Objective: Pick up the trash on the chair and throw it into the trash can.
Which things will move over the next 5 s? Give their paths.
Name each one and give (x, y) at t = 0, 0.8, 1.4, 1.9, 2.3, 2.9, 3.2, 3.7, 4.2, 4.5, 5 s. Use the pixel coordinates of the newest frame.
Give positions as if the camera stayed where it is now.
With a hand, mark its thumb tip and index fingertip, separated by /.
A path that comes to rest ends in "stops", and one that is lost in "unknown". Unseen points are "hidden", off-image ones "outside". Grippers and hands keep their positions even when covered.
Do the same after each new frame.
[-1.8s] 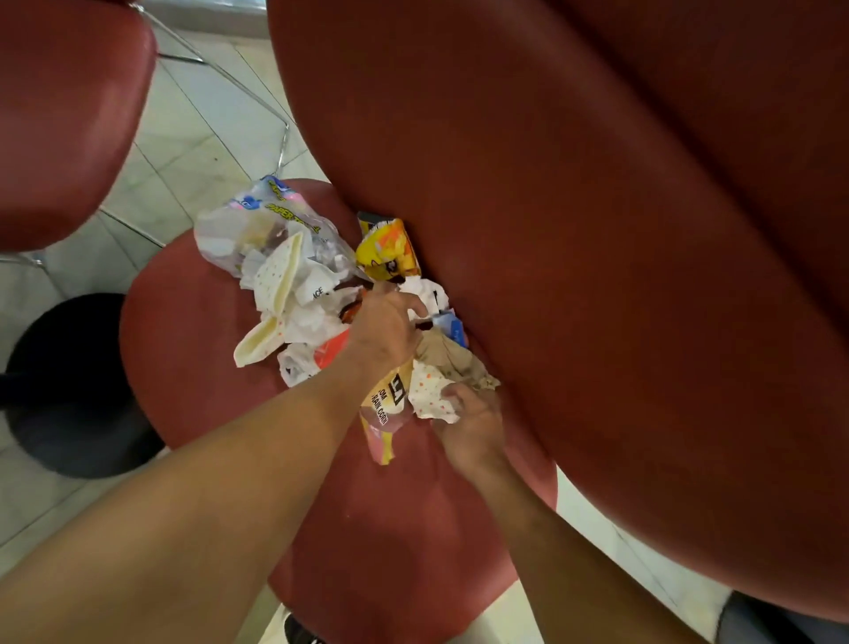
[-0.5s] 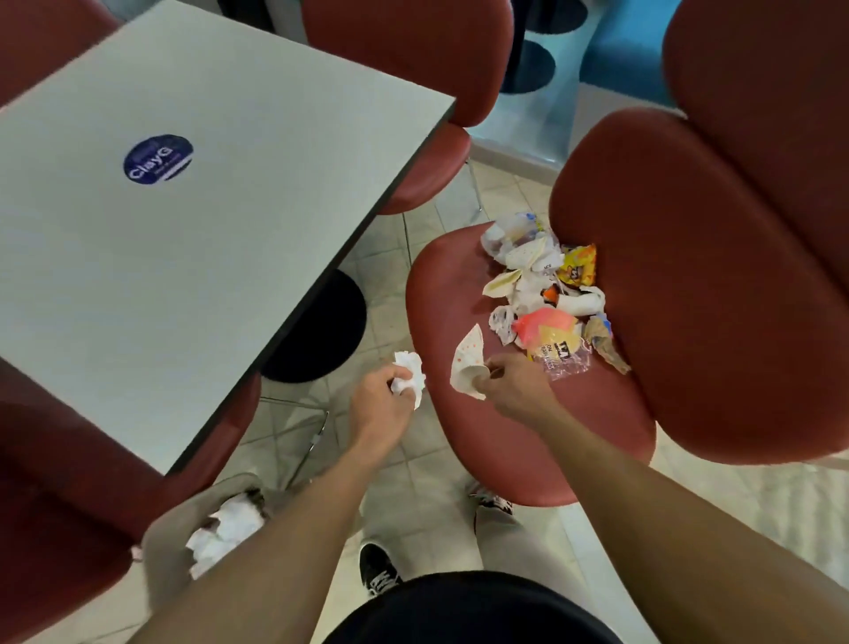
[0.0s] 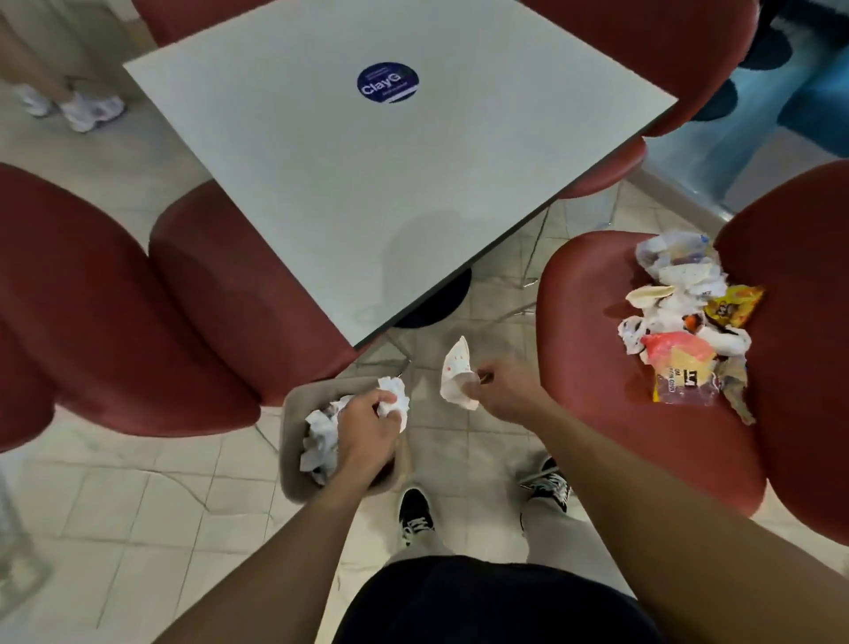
crumpled white tissue: (393, 401) (333, 426) hidden hidden hidden hidden hidden hidden hidden hidden hidden
red and yellow plastic wrapper: (682, 365) (682, 365) (682, 365) (682, 365) (687, 367) (687, 372) (670, 378) (666, 348) (558, 344) (462, 373) (321, 449)
crumpled brown paper: (734, 385) (734, 385) (734, 385) (732, 371) (707, 388) (698, 400) (703, 403) (713, 375) (615, 358) (522, 369) (380, 411)
left hand: (393, 415)/(397, 401) (343, 438)/(344, 427) (559, 358)/(552, 340) (692, 358)/(688, 341) (695, 384)/(693, 334) (699, 391)/(711, 337) (675, 375)/(680, 359) (675, 339)/(668, 343) (570, 335)/(564, 333) (468, 365)/(460, 361) (314, 446)/(310, 441)
right hand: (467, 382)/(468, 388) (388, 418)/(388, 406) (604, 350)/(606, 332) (732, 371)/(742, 359) (729, 373)/(751, 362) (728, 381)/(721, 378) (728, 385)/(722, 381) (744, 360)/(734, 356) (633, 354)/(624, 350) (532, 367)/(523, 364) (375, 411)/(372, 411)

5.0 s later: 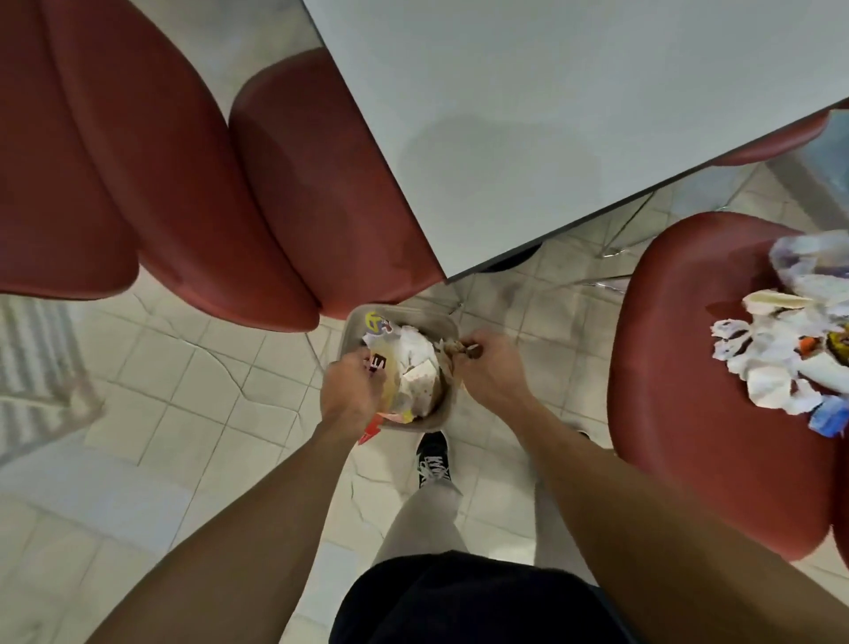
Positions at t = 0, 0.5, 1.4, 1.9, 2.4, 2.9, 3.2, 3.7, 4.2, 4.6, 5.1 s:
red and yellow plastic wrapper: (381, 373) (383, 352) stops
crumpled brown paper: (455, 353) (439, 390) hidden hidden hidden hidden hidden hidden hidden hidden hidden
curled white paper napkin: (771, 386) (771, 386) (771, 386) (771, 386) (755, 402) (768, 393) (758, 378) (606, 353) (411, 360) (382, 360) (386, 367)
folded white paper: (826, 372) (826, 372) (826, 372) (826, 372) (815, 373) (828, 372) (833, 366) (686, 343) (467, 349) (433, 365) hidden
left hand: (381, 370)/(376, 364) (428, 372)/(402, 343) (777, 395)/(773, 363) (791, 384)/(822, 370) (753, 383)/(759, 380) (780, 372)/(773, 364) (775, 357)/(762, 347) (607, 349)/(602, 341) (402, 370)/(393, 356) (406, 363)/(383, 354) (484, 340)/(465, 333)
right hand: (456, 353)/(451, 352) (464, 367)/(480, 329) (835, 420)/outside outside (841, 386)/(843, 365) outside (848, 384)/outside (697, 360)/(704, 349) (469, 365)/(481, 354) (427, 371)/(443, 359) (503, 351)/(518, 336)

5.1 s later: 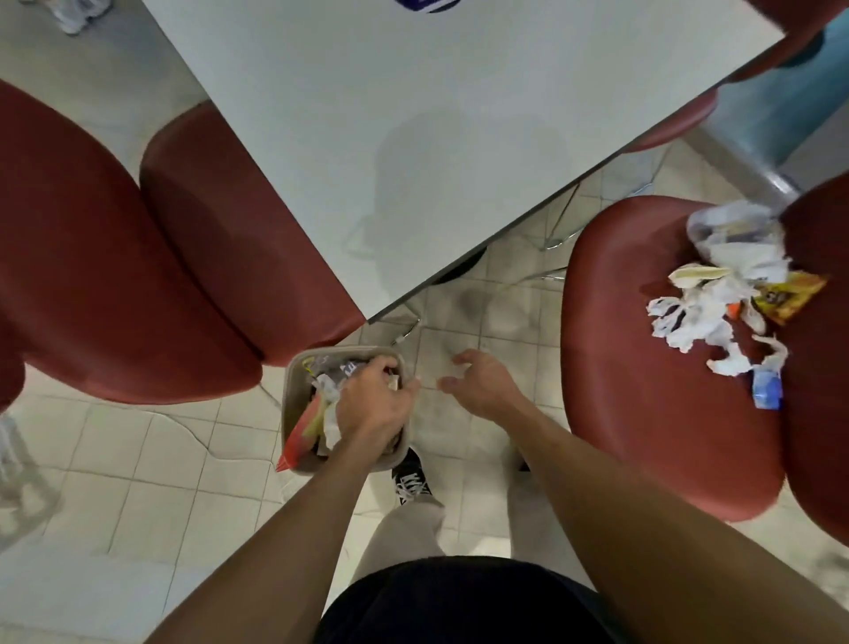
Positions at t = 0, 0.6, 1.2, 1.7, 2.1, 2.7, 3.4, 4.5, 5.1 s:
small white tissue: (730, 361) (730, 361) (730, 361) (738, 367) (710, 380) (673, 372) (525, 386) (314, 399) hidden
blue wrapper with twisted tissue: (767, 386) (767, 386) (767, 386) (750, 382) (725, 414) (694, 394) (564, 407) (392, 424) (356, 389)
left hand: (417, 372)/(400, 367) (620, 343)/(594, 327) (757, 358)/(750, 339) (730, 371)/(758, 356) (704, 369)/(717, 367) (683, 367)/(680, 359) (526, 390)/(529, 374) (299, 408)/(296, 401) (326, 394)/(321, 383)
right hand: (439, 379)/(455, 358) (653, 371)/(660, 361) (789, 375)/(791, 362) (759, 383)/(762, 360) (749, 388)/(744, 396) (718, 379)/(720, 396) (600, 404)/(592, 402) (402, 411)/(399, 415) (365, 398)/(373, 386)

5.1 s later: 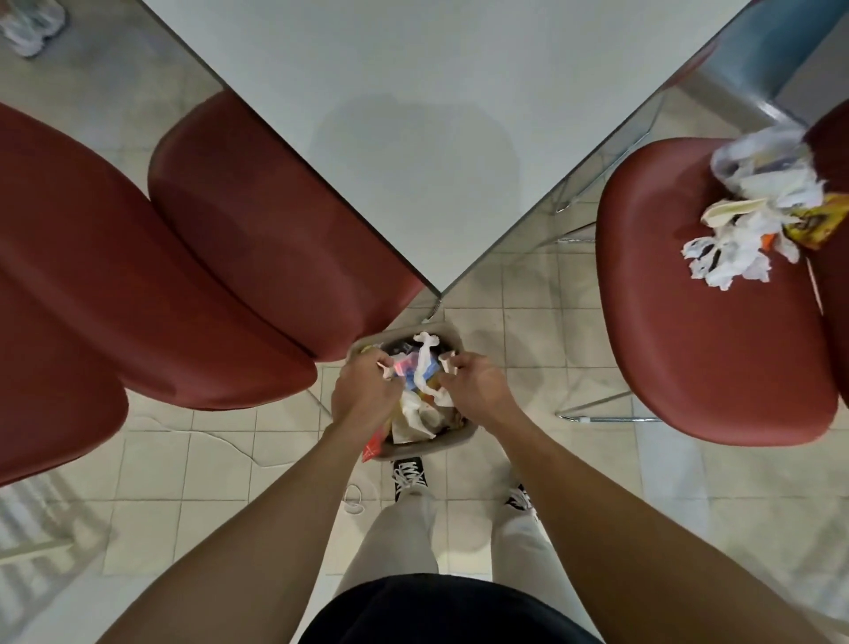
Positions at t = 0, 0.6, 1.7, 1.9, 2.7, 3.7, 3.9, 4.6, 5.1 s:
twisted white tissue: (700, 255) (700, 255) (700, 255) (700, 255) (703, 263) (754, 249) (736, 261) (609, 350) (420, 391)
large white tissue: (735, 252) (735, 252) (735, 252) (735, 252) (727, 262) (833, 233) (829, 242) (672, 313) (490, 369)
left hand: (401, 376)/(395, 366) (577, 387)/(568, 375) (777, 278)/(771, 264) (778, 259)/(772, 246) (708, 260)/(709, 259) (753, 236)/(765, 232) (738, 247)/(750, 242) (599, 344)/(602, 334) (401, 395)/(413, 382)
right hand: (442, 374)/(444, 362) (628, 388)/(623, 364) (838, 282)/(831, 274) (826, 273)/(819, 260) (748, 265)/(749, 246) outside outside (738, 353)/(736, 358) (526, 397)/(516, 398)

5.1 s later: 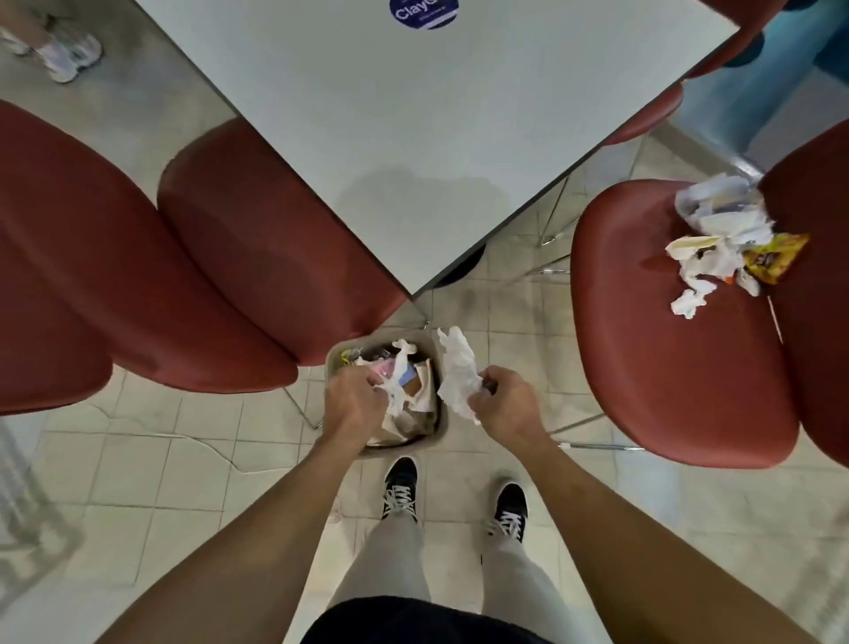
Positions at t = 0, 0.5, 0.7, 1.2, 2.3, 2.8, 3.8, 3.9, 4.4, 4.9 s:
large white tissue: (458, 374) (406, 404) stops
small crumpled white tissue: (687, 304) (687, 304) (687, 304) (687, 304) (687, 304) (687, 304) (695, 302) (702, 303) (668, 304) (628, 325)
torn white tissue: (696, 277) (696, 277) (696, 277) (696, 277) (696, 277) (696, 277) (740, 313) (749, 309) (755, 315) (745, 323)
left hand: (369, 390)/(382, 380) (367, 393)/(376, 382) (392, 385)/(394, 388) (567, 377)/(566, 361) (739, 294)/(739, 284) (707, 323)/(716, 301) (712, 297)/(713, 293) (721, 299)/(722, 294) (687, 316)/(696, 294) (653, 337)/(651, 311)
right hand: (485, 397)/(476, 397) (415, 413)/(419, 391) (441, 405)/(447, 390) (623, 396)/(625, 376) (797, 310)/(788, 299) (731, 301)/(719, 281) (741, 321)/(739, 318) (753, 319)/(748, 315) (758, 319)/(751, 320) (742, 341)/(742, 346)

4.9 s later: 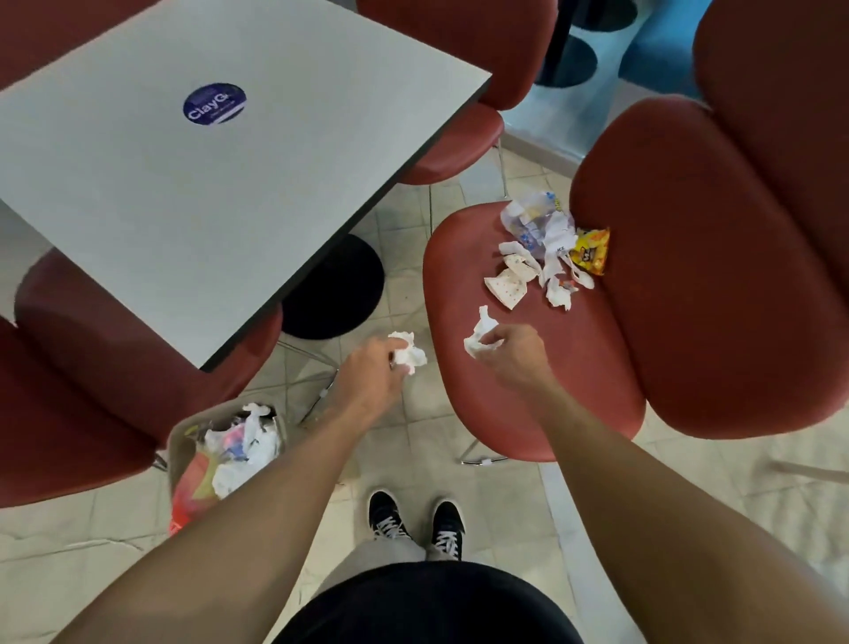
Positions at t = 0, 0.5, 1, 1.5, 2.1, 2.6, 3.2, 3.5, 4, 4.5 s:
small crumpled white tissue: (407, 352) (313, 400) (193, 451) (203, 450) hidden hidden hidden hidden hidden hidden
torn white tissue: (482, 333) (385, 377) (248, 433) (223, 451) hidden hidden hidden hidden hidden hidden
dotted paper wrapper: (505, 288) (505, 288) (505, 288) (505, 288) (505, 288) (505, 288) (505, 288) (505, 288) (517, 295) (528, 283)
white tissue scrap: (558, 293) (558, 293) (558, 293) (558, 293) (558, 293) (558, 293) (558, 293) (558, 293) (555, 290) (554, 313)
left hand: (406, 363)/(406, 339) (306, 403)/(303, 390) (183, 457)/(184, 444) (190, 464)/(202, 440) (335, 416)/(340, 400) (453, 349)/(456, 332) (518, 301)/(518, 289) (522, 283)/(528, 268) (513, 282)/(521, 271) (524, 265)/(519, 263)
right hand: (475, 350)/(482, 354) (375, 377)/(386, 386) (245, 444)/(251, 441) (243, 460)/(243, 437) (394, 430)/(396, 411) (515, 373)/(514, 365) (555, 309)/(556, 295) (555, 299)/(554, 286) (562, 303)/(553, 284) (564, 310)/(561, 313)

